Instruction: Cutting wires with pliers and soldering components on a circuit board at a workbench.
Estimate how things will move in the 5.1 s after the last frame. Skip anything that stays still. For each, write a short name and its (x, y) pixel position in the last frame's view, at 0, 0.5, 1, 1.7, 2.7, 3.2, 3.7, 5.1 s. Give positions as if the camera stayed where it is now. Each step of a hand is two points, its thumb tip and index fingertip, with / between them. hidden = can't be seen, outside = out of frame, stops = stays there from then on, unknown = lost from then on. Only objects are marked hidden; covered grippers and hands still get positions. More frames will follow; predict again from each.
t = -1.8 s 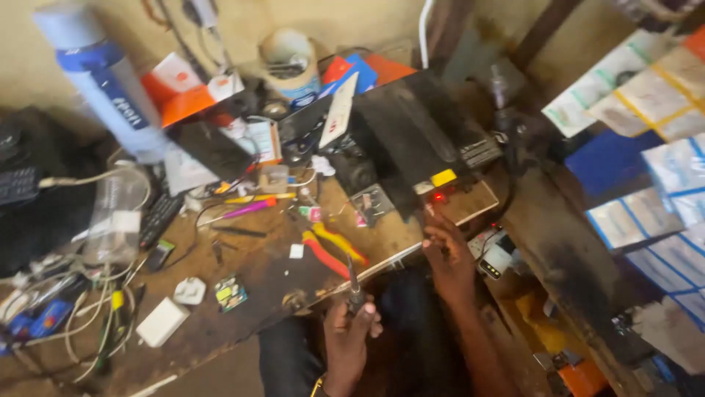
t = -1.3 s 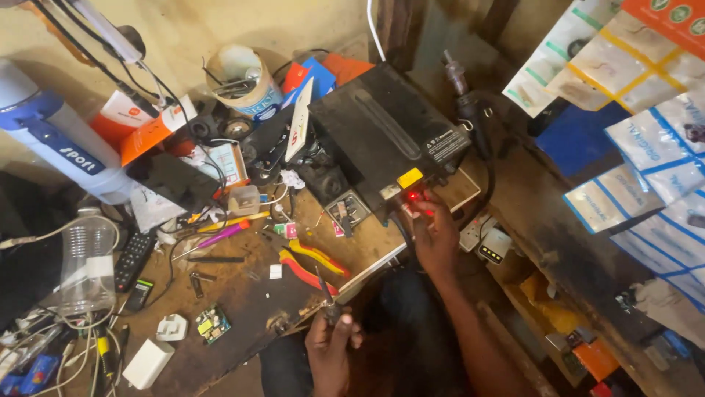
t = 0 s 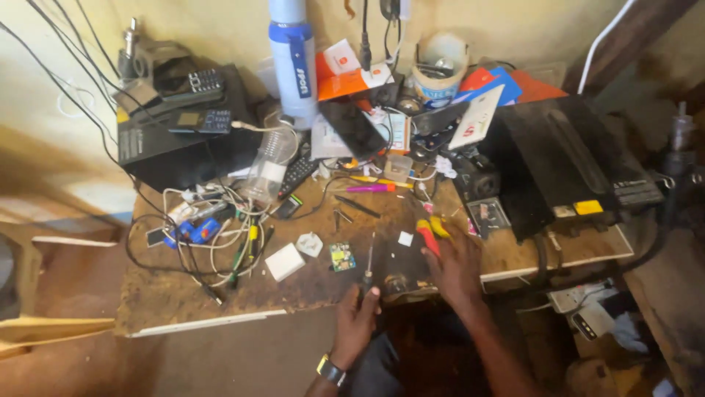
red and yellow pliers: (430, 226) (445, 333) (436, 317) (428, 317) (429, 314) (426, 312) (429, 313) (427, 296)
soldering iron: (367, 281) (395, 282) (393, 282) (389, 288) (387, 286) stops
left hand: (375, 289)/(366, 306) (400, 293)/(386, 304) (391, 297)/(384, 300) (395, 296)/(382, 299) (388, 292)/(380, 296) (385, 291)/(376, 295) (388, 293)/(379, 292) (397, 288)/(383, 302)
right hand: (425, 250)/(436, 237) (463, 378)/(433, 358) (430, 365)/(432, 334) (427, 355)/(434, 347) (426, 367)/(428, 327) (437, 362)/(432, 292) (442, 360)/(434, 297) (445, 337)/(429, 312)

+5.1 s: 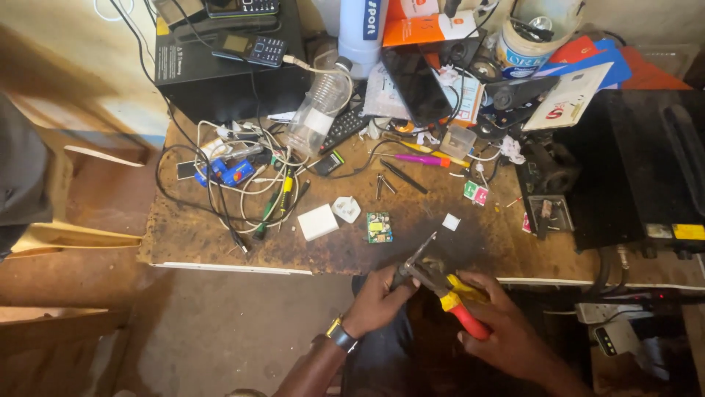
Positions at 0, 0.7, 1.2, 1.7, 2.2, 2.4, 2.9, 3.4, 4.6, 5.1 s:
red and yellow pliers: (453, 294) (457, 300) (451, 304) (448, 305) (450, 305) (452, 307) (454, 314) (456, 313) (459, 325) (452, 319)
soldering iron: (401, 273) (407, 282) (401, 273) (399, 275) (401, 276) (401, 277) (403, 290) (405, 292) (409, 300) (402, 293)
left hand: (416, 280)/(400, 293) (424, 294)/(432, 297) (400, 281)/(393, 282) (396, 284)/(390, 289) (399, 285)/(393, 290) (398, 286)/(392, 292) (423, 305)/(425, 311) (423, 305)/(421, 315) (420, 286)/(408, 311) (414, 280)/(402, 304)
right hand: (462, 334)/(447, 307) (470, 335)/(454, 312) (462, 343)/(447, 312) (454, 346)/(448, 326) (453, 345)/(451, 313) (455, 342)/(452, 317) (461, 352)/(452, 320) (457, 352)/(451, 329) (473, 371)/(456, 332) (457, 358)/(448, 319)

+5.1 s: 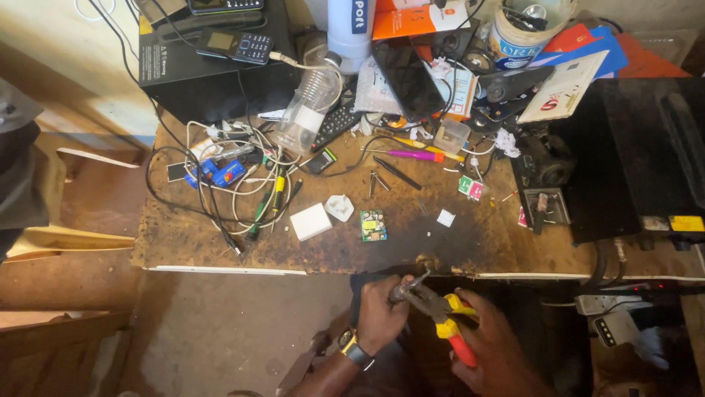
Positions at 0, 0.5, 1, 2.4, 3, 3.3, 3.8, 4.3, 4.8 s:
left hand: (409, 279)/(398, 304) (399, 297)/(392, 307) (412, 289)/(396, 309) (408, 295)/(397, 300) (408, 299)/(404, 305) (408, 297)/(400, 302) (407, 289)/(400, 304) (416, 289)/(402, 306) (408, 303)/(404, 311)
right hand: (454, 356)/(444, 318) (457, 356)/(449, 323) (461, 352)/(451, 320) (468, 360)/(459, 328) (469, 360)/(458, 329) (453, 359)/(450, 324) (459, 359)/(451, 326) (471, 364)/(459, 327) (472, 362)/(461, 328)

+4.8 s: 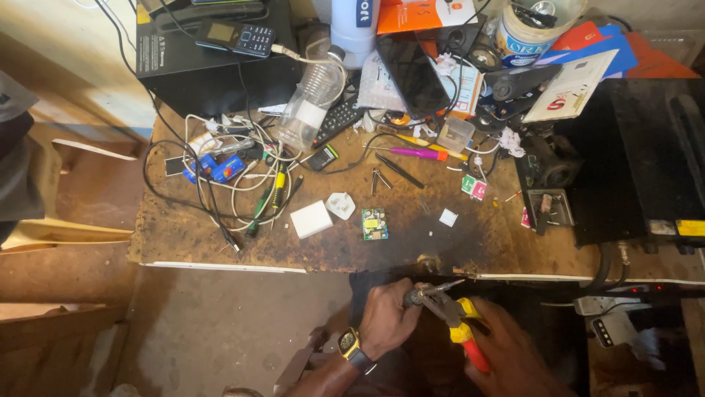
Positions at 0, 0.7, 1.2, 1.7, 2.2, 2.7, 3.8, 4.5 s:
soldering iron: (412, 297) (417, 303) (423, 311) (418, 305) stops
left hand: (409, 302)/(405, 310) (417, 308)/(413, 316) (428, 316)/(421, 327) (422, 309)/(410, 318) (420, 308)/(408, 318) (422, 305)/(411, 315) (417, 308)/(408, 314) (417, 308)/(412, 309)
right hand: (471, 362)/(462, 328) (477, 365)/(465, 331) (488, 369)/(473, 324) (476, 357)/(463, 325) (467, 355)/(458, 326) stops

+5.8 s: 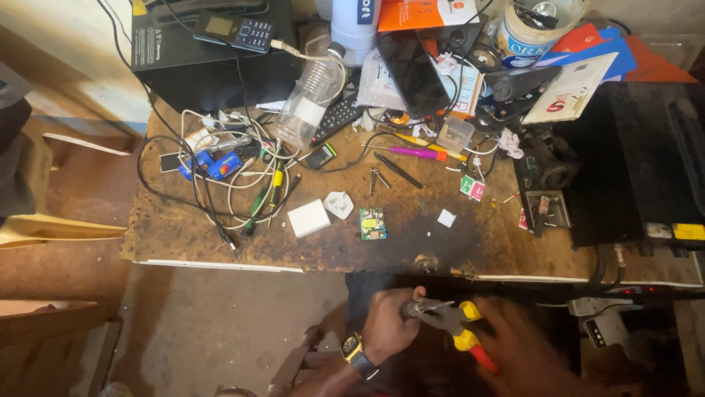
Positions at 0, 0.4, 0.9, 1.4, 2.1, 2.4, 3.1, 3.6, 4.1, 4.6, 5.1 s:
red and yellow pliers: (465, 328) (452, 325) (441, 319) (486, 283) (491, 172) (492, 174) (492, 174) (492, 174) (491, 173) (493, 173) (505, 289)
soldering iron: (409, 309) (400, 302) (396, 293) (387, 277) (391, 258) (393, 259) (391, 260) (398, 270) (405, 271) (410, 276) (411, 277)
left hand: (422, 293)/(407, 318) (409, 284)/(406, 305) (405, 281)/(405, 301) (410, 279)/(394, 293) (391, 268)/(395, 268) (388, 266)/(401, 265) (395, 274)/(396, 267) (403, 284)/(395, 263) (413, 287)/(396, 275) (416, 290)/(400, 282) (414, 290)/(407, 277)
right hand: (482, 370)/(467, 329) (467, 366)/(450, 327) (444, 355)/(438, 321) (471, 320)/(481, 296) (478, 189)/(497, 187) (483, 203)/(489, 196) (398, 321)/(391, 308) (425, 314)/(415, 312) (486, 206)/(493, 201) (486, 194)/(500, 211) (520, 314)/(504, 316)

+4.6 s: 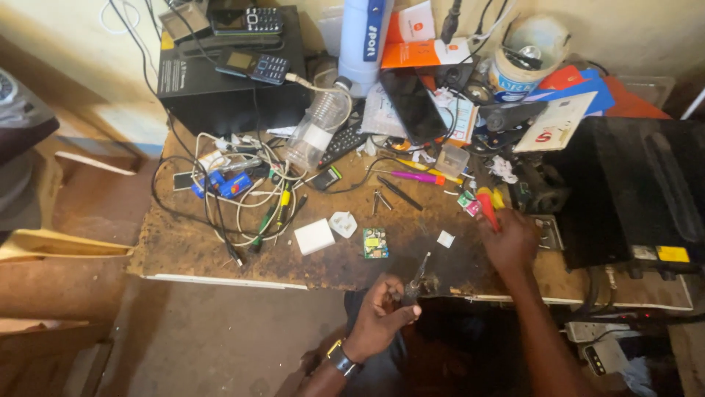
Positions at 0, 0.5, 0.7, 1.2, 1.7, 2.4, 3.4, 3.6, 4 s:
red and yellow pliers: (489, 196) (502, 303) (481, 333) (492, 336) stops
left hand: (417, 306)/(401, 298) (416, 306)/(409, 294) (413, 308)/(412, 295) (412, 309)/(411, 295) (414, 308)/(414, 299) stops
right hand: (482, 216)/(496, 232) (517, 331)/(502, 333) (474, 381)/(461, 349) (481, 373)/(484, 345) (480, 369)/(486, 353) stops

